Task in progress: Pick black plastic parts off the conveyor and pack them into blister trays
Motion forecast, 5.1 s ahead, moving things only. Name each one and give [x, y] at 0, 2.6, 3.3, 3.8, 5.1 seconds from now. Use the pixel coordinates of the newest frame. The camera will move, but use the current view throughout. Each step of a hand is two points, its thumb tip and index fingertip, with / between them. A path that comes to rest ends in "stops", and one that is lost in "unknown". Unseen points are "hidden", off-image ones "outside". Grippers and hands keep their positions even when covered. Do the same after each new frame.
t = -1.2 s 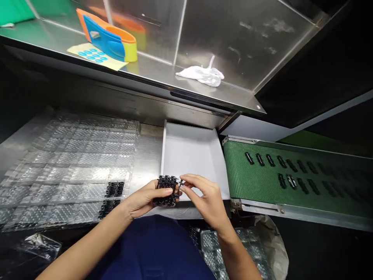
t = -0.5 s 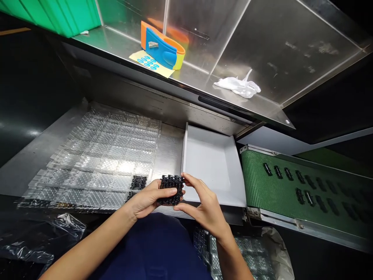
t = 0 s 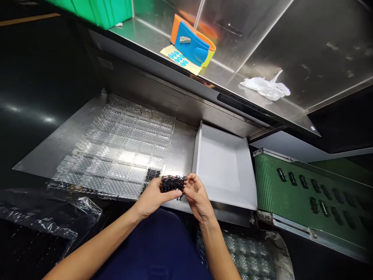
stack of black plastic parts: [173, 185] [157, 159] stops
stack of black plastic parts: hidden hidden [252, 181] [199, 183] [259, 203]
left hand: [184, 193]/[185, 182] [297, 195]/[279, 177] [255, 176]/[259, 175] [205, 184]/[198, 174] [268, 202]/[260, 194]
right hand: [183, 189]/[187, 179] [278, 168]/[277, 167] [298, 168]/[292, 167] unknown

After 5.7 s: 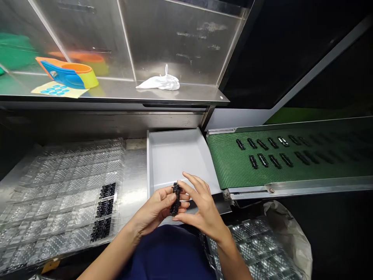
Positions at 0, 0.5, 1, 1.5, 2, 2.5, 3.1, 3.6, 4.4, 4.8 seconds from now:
stack of black plastic parts: [175, 199] [176, 193] [151, 190] [114, 218] [138, 213] [186, 193] [156, 192] [125, 199] [174, 190] [176, 183]
black plastic part: [240, 144] [239, 144] [139, 187] outside hidden hidden hidden hidden hidden hidden
black plastic part: [253, 162] [253, 162] [253, 162] [253, 162] [253, 162] [247, 160] [175, 190] hidden hidden hidden
black plastic part: [263, 160] [263, 160] [263, 160] [263, 160] [263, 160] [263, 160] [263, 160] [263, 160] [251, 158] [203, 188]
left hand: [179, 196]/[185, 192] [178, 187]/[182, 185] [155, 187]/[159, 179] [114, 214]/[131, 205] [139, 213]/[152, 205] [190, 191]/[193, 189] [160, 188]/[165, 188] [129, 197]/[140, 193] [180, 188]/[183, 184] [182, 182]/[185, 180]
right hand: [171, 221]/[176, 184] [236, 142]/[238, 140] [168, 183]/[164, 176] [114, 241]/[118, 197] [134, 239]/[140, 192] [245, 157]/[246, 155] [167, 190]/[162, 177] [134, 215]/[128, 174] [242, 151]/[244, 148] [207, 181]/[200, 179]

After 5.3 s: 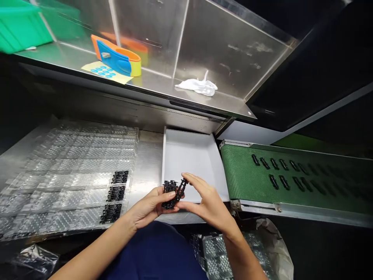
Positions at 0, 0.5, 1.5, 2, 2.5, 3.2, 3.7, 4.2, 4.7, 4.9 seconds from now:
stack of black plastic parts: [170, 194] [161, 201] [213, 192] [195, 183] [137, 199] outside [50, 233] [165, 204] [210, 201] [216, 199]
black plastic part: [181, 189] [170, 201] hidden hidden hidden hidden hidden hidden hidden hidden
black plastic part: [256, 159] [256, 159] [256, 159] [228, 157] [77, 204] [82, 206] outside [174, 205] hidden hidden
left hand: [177, 194]/[180, 193] [167, 200]/[170, 197] [222, 192]/[221, 190] [203, 182]/[202, 178] [144, 196]/[147, 191] outside [58, 228]/[76, 214] [173, 205]/[174, 202] [216, 202]/[216, 199] [223, 199]/[221, 197]
right hand: [179, 201]/[181, 176] [169, 207]/[168, 181] [226, 177]/[226, 165] [232, 158]/[229, 156] [168, 179]/[166, 178] [92, 202]/[96, 195] [74, 218]/[86, 211] [176, 203]/[178, 193] [212, 219]/[220, 192] [217, 216]/[226, 190]

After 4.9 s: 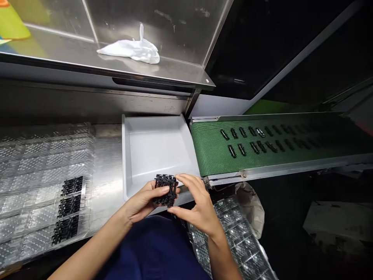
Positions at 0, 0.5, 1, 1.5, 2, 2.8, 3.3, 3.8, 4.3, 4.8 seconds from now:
stack of black plastic parts: [166, 191] [173, 179] [151, 171] [79, 202] [10, 228] [25, 230] [72, 174] [70, 175] [72, 169] [72, 169]
black plastic part: [224, 135] [224, 135] [179, 150] [103, 195] hidden hidden hidden hidden hidden hidden
left hand: [172, 189]/[176, 185] [182, 179]/[183, 174] [157, 167]/[159, 163] [74, 201]/[91, 192] outside/[33, 211] [16, 241]/[47, 200] outside outside outside unknown
right hand: [169, 208]/[174, 177] [202, 147]/[202, 143] [181, 149]/[182, 142] [80, 222]/[77, 185] outside outside/[12, 236] [64, 177]/[67, 170] [52, 190]/[71, 168] [55, 187]/[72, 168] [85, 209]/[104, 184]

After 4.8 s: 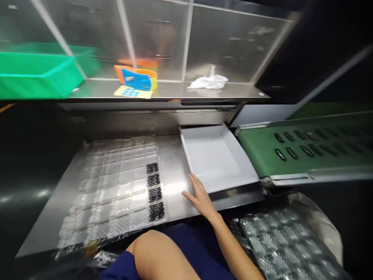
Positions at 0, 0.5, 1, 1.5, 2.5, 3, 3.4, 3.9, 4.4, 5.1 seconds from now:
stack of black plastic parts: hidden [281, 151] [280, 153] [276, 138] [287, 168] [281, 172] [290, 173] [283, 178] [272, 166] [291, 167]
black plastic part: hidden hidden hidden hidden [322, 147] [322, 147] [322, 147] [322, 147] [294, 151] [325, 160]
right hand: [184, 192]/[189, 176] [282, 153]/[283, 153] [281, 143]/[282, 143] [289, 130]/[288, 127] [281, 180]/[287, 163] [288, 181]/[312, 158] [286, 182]/[309, 158] [280, 187]/[284, 161] [294, 150]/[286, 151] [291, 179]/[299, 149]

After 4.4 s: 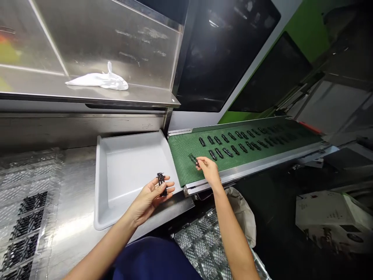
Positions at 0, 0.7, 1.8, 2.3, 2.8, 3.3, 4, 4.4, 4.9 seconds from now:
stack of black plastic parts: [162, 184] [175, 183] [174, 169] [172, 168] [170, 170] [164, 166] [156, 185] [151, 187] [168, 178]
black plastic part: [194, 161] [182, 179] hidden hidden hidden hidden hidden hidden hidden
black plastic part: [202, 142] [202, 142] [202, 142] [202, 142] [202, 142] [192, 142] [167, 187] [160, 189] hidden
left hand: [169, 182]/[169, 178] [181, 184]/[184, 184] [177, 168]/[183, 172] [175, 167]/[181, 171] [174, 169]/[179, 171] [168, 163]/[172, 163] [162, 186]/[167, 181] [154, 187]/[161, 189] [170, 177]/[176, 179]
right hand: [197, 159]/[194, 160] [175, 198]/[181, 163] [176, 183]/[177, 149] [173, 183]/[179, 148] [172, 182]/[174, 148] [191, 141]/[191, 137] [161, 204]/[161, 189] [155, 204]/[160, 172] [168, 194]/[176, 163]

